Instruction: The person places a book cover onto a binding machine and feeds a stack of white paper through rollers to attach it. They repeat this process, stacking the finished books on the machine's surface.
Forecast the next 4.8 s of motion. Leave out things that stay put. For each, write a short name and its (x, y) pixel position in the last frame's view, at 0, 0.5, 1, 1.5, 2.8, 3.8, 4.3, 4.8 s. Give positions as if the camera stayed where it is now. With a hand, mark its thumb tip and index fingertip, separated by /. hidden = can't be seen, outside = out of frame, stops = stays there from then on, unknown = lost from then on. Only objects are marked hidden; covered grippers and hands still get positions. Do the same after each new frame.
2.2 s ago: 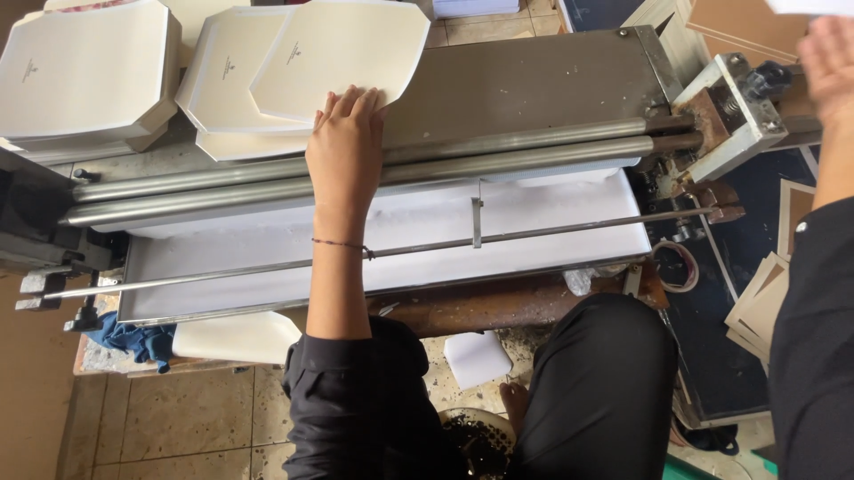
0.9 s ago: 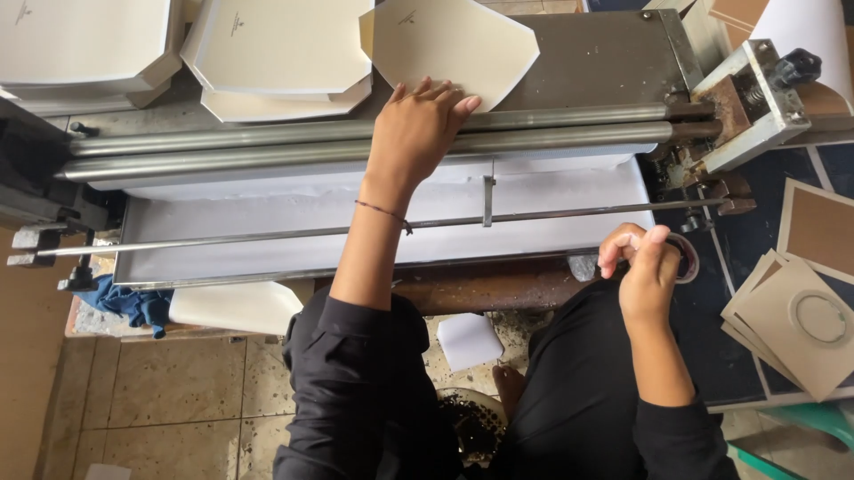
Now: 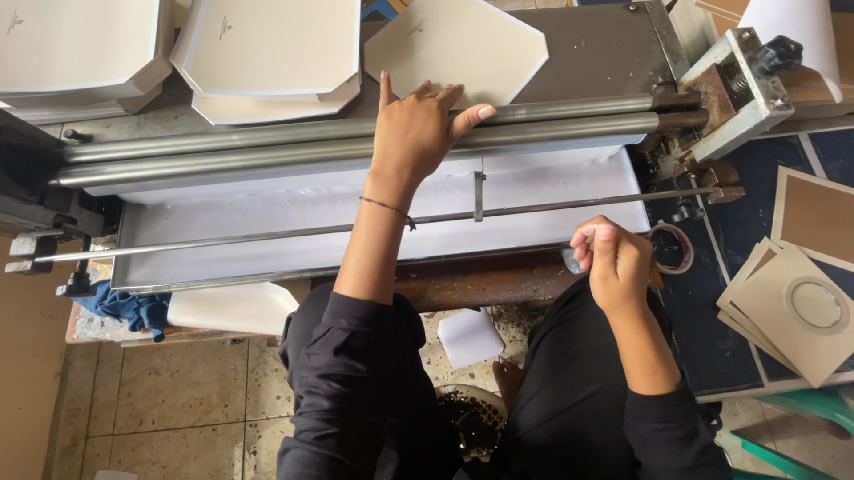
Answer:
cream octagonal paper sheet with white back: (795, 33) (795, 33) (795, 33) (795, 33) (795, 33) (781, 161) (785, 163) (803, 63)
cream octagonal paper sheet with white back: (456, 53) (488, 98) (496, 201) (576, 238) (619, 130) (436, 6) outside outside
cream octagonal paper sheet with white back: (271, 44) (271, 44) (271, 44) (269, 38) (283, 43) (288, 0) stops
left hand: (489, 114)/(458, 91) (478, 103)/(448, 35) (366, 79)/(329, 34) (328, 48)/(330, 53) (351, 77)/(331, 47) (389, 64)/outside (334, 51)/outside (250, 54)/(181, 4)
right hand: (607, 224)/(573, 246) (546, 223)/(551, 205) (554, 239)/(543, 235) (717, 231)/(693, 233) (628, 216)/(644, 222) (706, 197)/(720, 181) (712, 192)/(708, 196) unknown

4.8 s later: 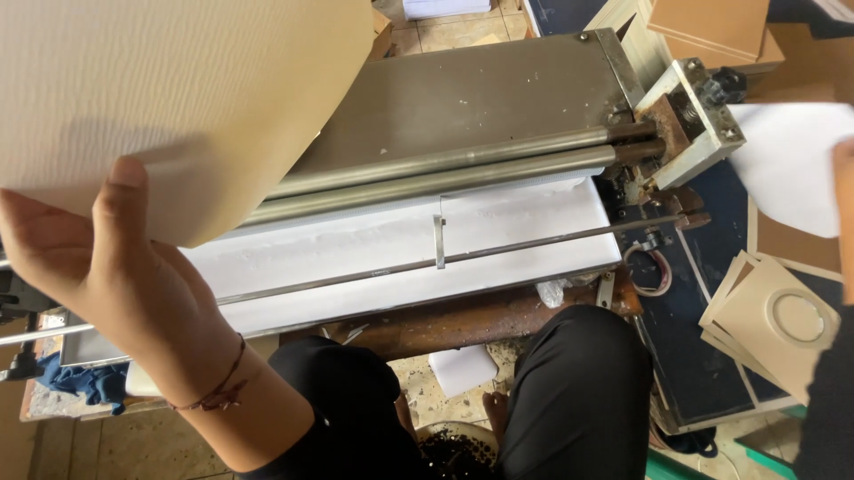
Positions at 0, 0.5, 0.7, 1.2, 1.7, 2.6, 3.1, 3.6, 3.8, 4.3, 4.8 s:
cream octagonal paper sheet with white back: (757, 88) outside (724, 6) (716, 28) (716, 28) hidden hidden hidden hidden hidden hidden
cream octagonal paper sheet with white back: (173, 93) (152, 74) (156, 84) (428, 130) (564, 155) (731, 28) stops
cream octagonal paper sheet with white back: (124, 139) (124, 139) (124, 139) (124, 139) (124, 139) (124, 139) (170, 122) (164, 122) (227, 113) (333, 132) (335, 129)
left hand: (135, 162)/(37, 125) (139, 152)/(45, 108) (142, 155)/(66, 117) (294, 220)/(269, 150) (390, 265)/(396, 144) (320, 157)/(274, 106) (298, 126)/(285, 114) (288, 108)/(276, 81) (336, 124)/(341, 64) (430, 142)/(395, 109) (427, 138)/(391, 110)

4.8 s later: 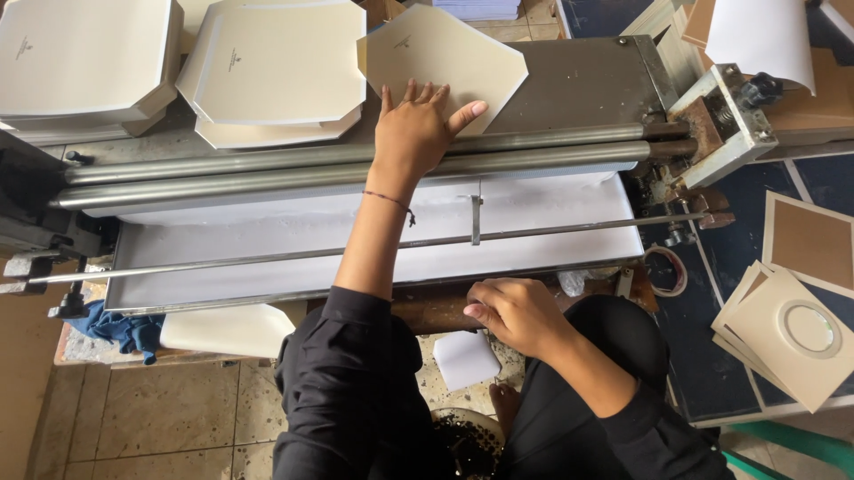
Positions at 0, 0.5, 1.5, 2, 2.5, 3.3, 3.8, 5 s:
cream octagonal paper sheet with white back: (444, 69) (496, 85) (663, 238) (557, 154) (609, 142) (697, 146) (698, 150) (658, 148)
cream octagonal paper sheet with white back: (280, 64) (280, 64) hidden hidden hidden (528, 123) (538, 127) (537, 117)
left hand: (480, 112)/(444, 88) (495, 112)/(470, 105) unknown
right hand: (468, 310)/(475, 303) (481, 288)/(481, 280) (637, 250)/(634, 248) (614, 213)/(619, 205) (627, 213)/(637, 212) (658, 215)/(672, 218) (660, 216)/(670, 220) (674, 220)/(685, 221)

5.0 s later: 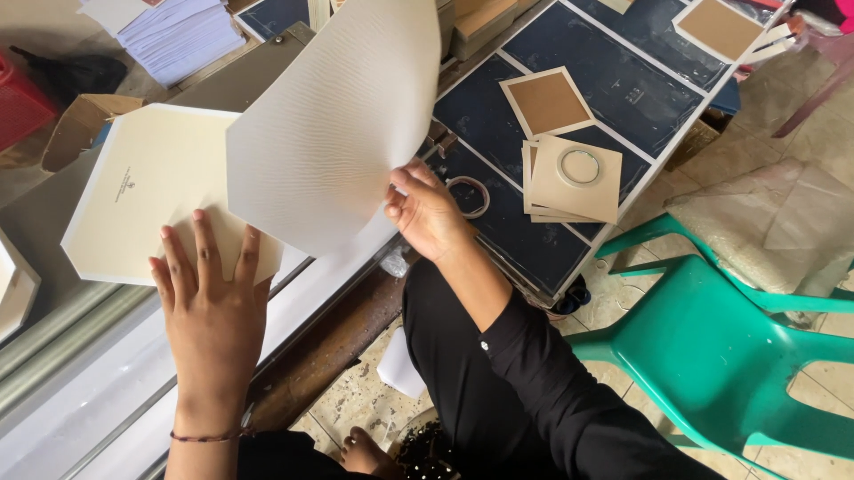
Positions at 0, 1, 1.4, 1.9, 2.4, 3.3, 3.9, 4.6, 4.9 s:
cream octagonal paper sheet with white back: (334, 133) (366, 27) outside stops
cream octagonal paper sheet with white back: (167, 193) (184, 190) (183, 191) (172, 206) (171, 203) (174, 201) (166, 203) stops
left hand: (265, 280)/(250, 228) (281, 276)/(252, 214) (286, 276)/(252, 214) (295, 279)/(243, 214) (297, 286)/(242, 217) stops
right hand: (397, 178)/(409, 171) outside (411, 21)/outside (352, 226)/(336, 212) (365, 244)/(370, 258) (360, 239)/(343, 224) (344, 252)/(366, 259) stops

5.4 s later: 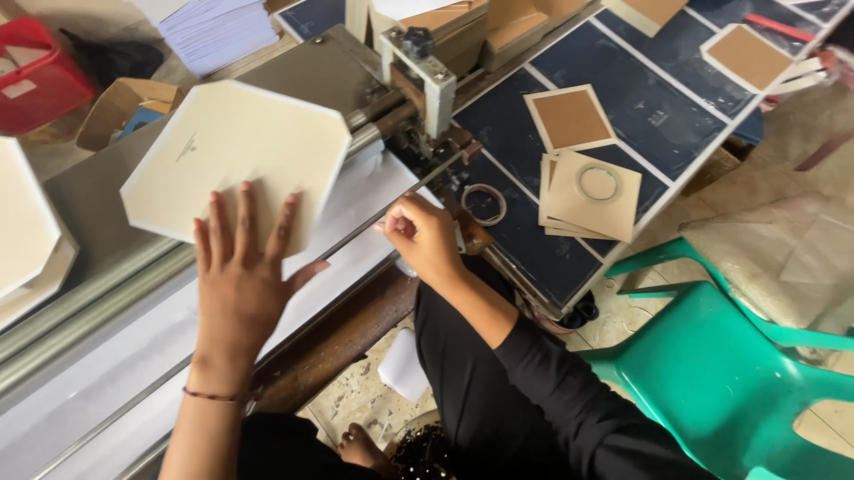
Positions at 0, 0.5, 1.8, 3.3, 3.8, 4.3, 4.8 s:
cream octagonal paper sheet with white back: (236, 163) (157, 138) (291, 284) outside stops
cream octagonal paper sheet with white back: (24, 220) (24, 220) outside (112, 150) (156, 144) (208, 221) (224, 302)
left hand: (327, 269)/(294, 193) (221, 158)/(217, 150) (3, 245)/(28, 232) (183, 183)/(169, 175) (196, 179)/(185, 170) (99, 171)/(86, 162) (66, 218)/outside
right hand: (375, 225)/(395, 232) (378, 214)/(388, 226) (376, 282)/(363, 294) outside (451, 95)/(458, 59) (332, 277)/(304, 228) (345, 268)/(338, 288)

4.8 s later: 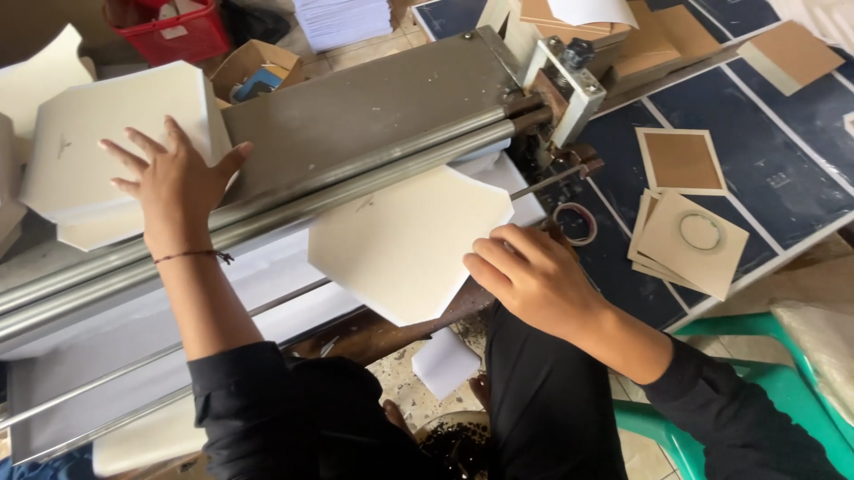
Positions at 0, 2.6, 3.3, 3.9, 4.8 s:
cream octagonal paper sheet with white back: (411, 244) (434, 206) (452, 187) (458, 182) hidden
cream octagonal paper sheet with white back: (113, 133) hidden (296, 95) (294, 97) (317, 98)
right hand: (486, 246)/(476, 263) (524, 229)/(527, 223) (527, 231)/(529, 228) (531, 231)/(533, 222) outside

